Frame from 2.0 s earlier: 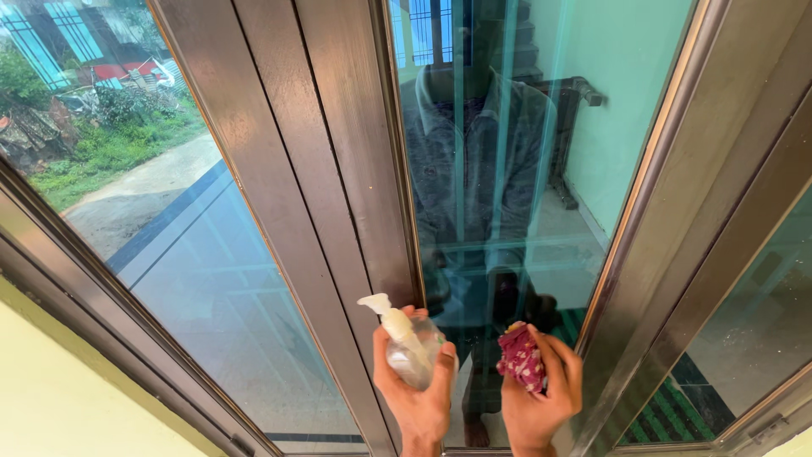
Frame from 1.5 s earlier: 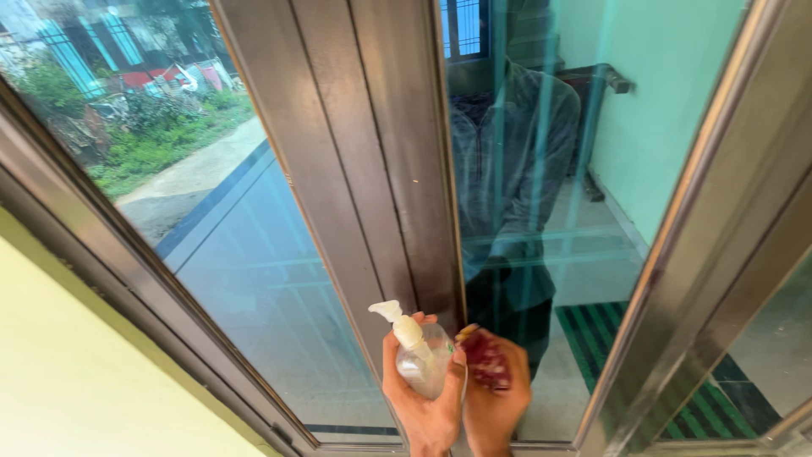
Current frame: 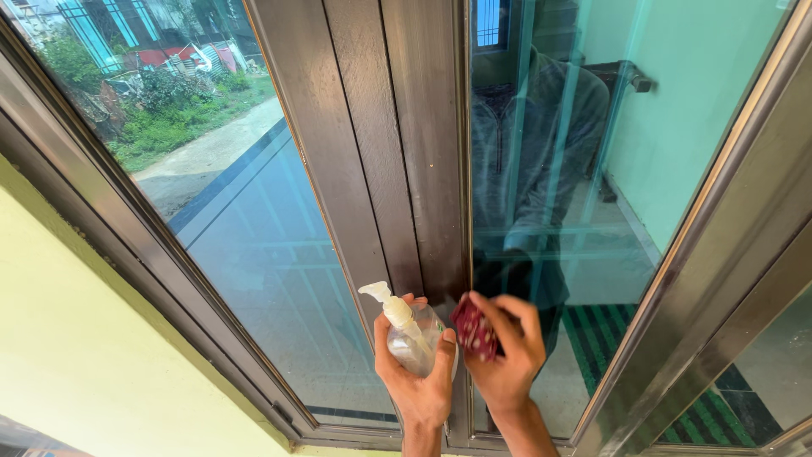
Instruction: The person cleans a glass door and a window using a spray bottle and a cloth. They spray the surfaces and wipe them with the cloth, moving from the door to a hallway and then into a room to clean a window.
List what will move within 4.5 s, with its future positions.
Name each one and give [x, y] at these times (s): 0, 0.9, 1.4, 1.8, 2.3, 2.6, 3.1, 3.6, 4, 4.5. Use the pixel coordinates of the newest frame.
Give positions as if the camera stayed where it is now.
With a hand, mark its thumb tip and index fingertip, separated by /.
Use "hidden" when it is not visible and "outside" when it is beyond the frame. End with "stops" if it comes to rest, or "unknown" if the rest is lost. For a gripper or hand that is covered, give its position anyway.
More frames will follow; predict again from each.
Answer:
clear pump bottle with white nozzle: [411, 334] [437, 339] [433, 335] [436, 334] [443, 333] [446, 334] [443, 335] [428, 341] [455, 337] [435, 333]
magenta patterned cloth: [475, 328] [568, 336] [506, 334] [637, 319] [588, 323] [631, 319] [574, 319] [569, 337] [585, 326] [507, 316]
left hand: [446, 333]/[411, 300] [473, 338]/[437, 306] [469, 332]/[430, 300] [473, 333]/[433, 300] [480, 333]/[442, 299] [484, 336]/[444, 302] [481, 336]/[442, 303] [466, 340]/[426, 306] [495, 343]/[456, 303] [472, 334]/[431, 297]
right hand: [465, 335]/[477, 296] [553, 336]/[581, 305] [505, 341]/[513, 302] [609, 305]/[648, 287] [569, 314]/[599, 293] [604, 307]/[640, 290] [553, 310]/[580, 288] [543, 329]/[567, 303] [560, 315]/[584, 290] [498, 320]/[507, 282]

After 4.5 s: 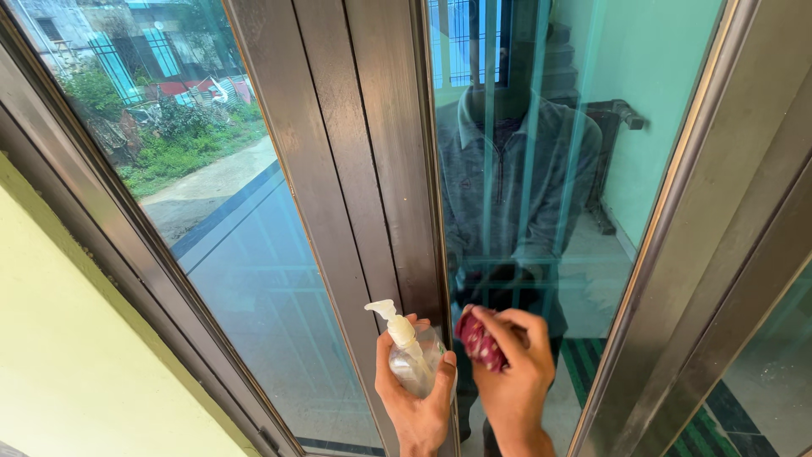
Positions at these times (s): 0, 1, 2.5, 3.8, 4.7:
clear pump bottle with white nozzle: [414, 354] [440, 354] [375, 367] [441, 340] [457, 342]
magenta patterned cloth: [481, 339] [593, 358] [491, 455] [599, 360] [606, 301]
left hand: [448, 357]/[411, 320] [475, 358]/[443, 322] [405, 375]/[382, 341] [478, 346]/[446, 306] [492, 337]/[456, 310]
right hand: [474, 344]/[480, 306] [571, 350]/[590, 329] [482, 445]/[496, 432] [596, 337]/[617, 340] [593, 307]/[622, 270]

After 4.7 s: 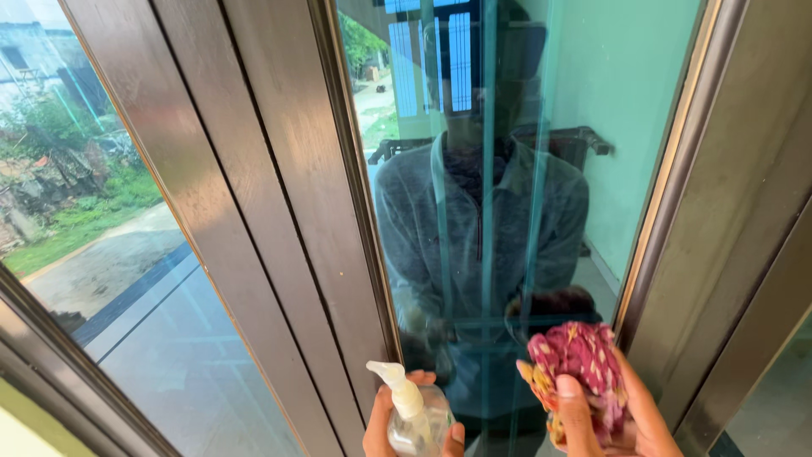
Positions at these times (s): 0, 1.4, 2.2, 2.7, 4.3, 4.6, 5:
clear pump bottle with white nozzle: [416, 420] [442, 391] [447, 331] [461, 285] hidden [432, 310] [430, 328]
magenta patterned cloth: [577, 374] [582, 362] [609, 248] [631, 138] outside [454, 55] [446, 215]
left hand: [456, 413]/[416, 380] [441, 377]/[443, 356] [489, 325]/[450, 272] [512, 301]/[471, 224] unknown
right hand: [563, 384]/[593, 337] [577, 367]/[609, 350] [607, 241]/[663, 215] [622, 128]/[688, 81] [615, 45]/outside [511, 121]/[441, 13] [494, 242]/[417, 194]

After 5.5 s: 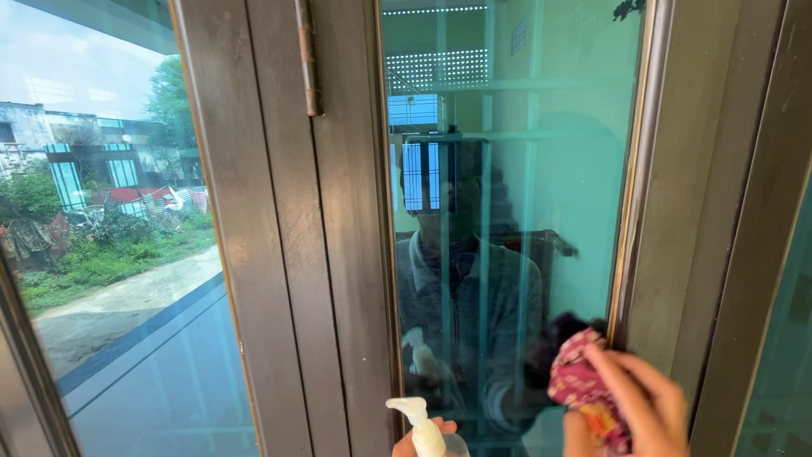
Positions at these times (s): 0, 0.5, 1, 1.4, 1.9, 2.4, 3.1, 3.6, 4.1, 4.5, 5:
clear pump bottle with white nozzle: [430, 443] outside outside [419, 455] outside outside outside outside outside outside [425, 455]
magenta patterned cloth: [586, 381] [525, 435] [514, 396] [499, 316] [430, 357] outside [495, 437] [439, 431] outside outside [544, 399]
left hand: [450, 437]/[425, 411] outside/[427, 422] outside/[420, 422] [440, 452]/[415, 422] outside/[408, 439] outside/[391, 453] outside outside outside outside outside/[402, 398]
right hand: [579, 409]/[589, 353] [523, 454]/[537, 406] [502, 416]/[521, 362] [501, 329]/[498, 269] [446, 389]/[407, 333] outside/[587, 416] [478, 453]/[491, 394] outside/[417, 405] outside/[497, 439] outside/[561, 423] [540, 407]/[554, 361]

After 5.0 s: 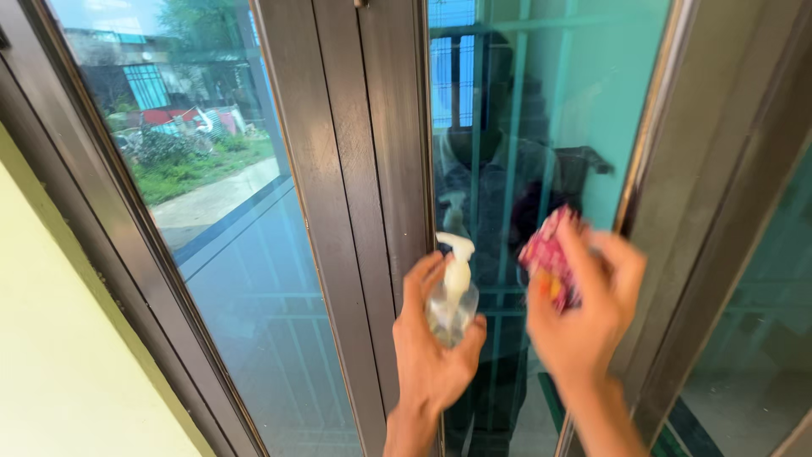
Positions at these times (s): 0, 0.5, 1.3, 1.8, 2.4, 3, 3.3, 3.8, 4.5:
clear pump bottle with white nozzle: [453, 297] [432, 264] [418, 182] [414, 190] [413, 190] [414, 191] [414, 194] [414, 189] [404, 202]
magenta patterned cloth: [552, 258] [506, 274] [533, 119] [495, 164] [497, 93] [521, 103] [456, 176] [461, 114] [495, 126]
left hand: [474, 313]/[436, 257] [439, 276]/[405, 197] [448, 189]/[437, 86] [441, 200]/[439, 101] [438, 201]/[432, 107] [438, 203]/[429, 111] [439, 200]/[428, 110] [438, 202]/[428, 110] [429, 198]/[415, 106]
right hand: [549, 266]/[563, 226] [527, 293]/[487, 253] [546, 160]/[519, 123] [492, 184]/[485, 156] [503, 102]/[491, 77] [495, 103]/[496, 73] [467, 197]/[445, 175] [467, 140]/[453, 114] [455, 181]/[428, 155]

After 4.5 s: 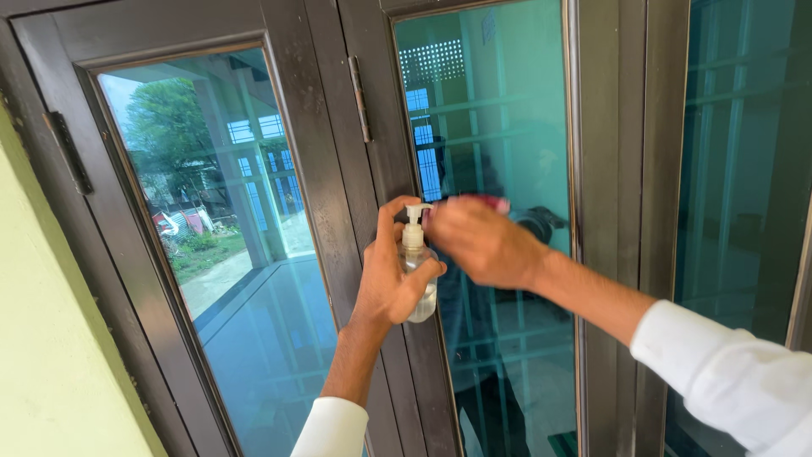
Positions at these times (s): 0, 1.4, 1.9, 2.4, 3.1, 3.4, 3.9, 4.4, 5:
magenta patterned cloth: [472, 206] [474, 196] [465, 194] [459, 260] [464, 261] [480, 195] [464, 271] [484, 202] [517, 182]
left hand: [435, 262]/[415, 199] [437, 268]/[416, 203] [436, 268]/[414, 204] [435, 271]/[406, 214] stops
right hand: [450, 247]/[428, 231] [474, 203]/[460, 179] [459, 207]/[451, 177] [454, 266]/[436, 248] [466, 268]/[443, 247] [477, 213]/[467, 174] [470, 276]/[446, 251] [484, 213]/[474, 187] [508, 201]/[512, 166]

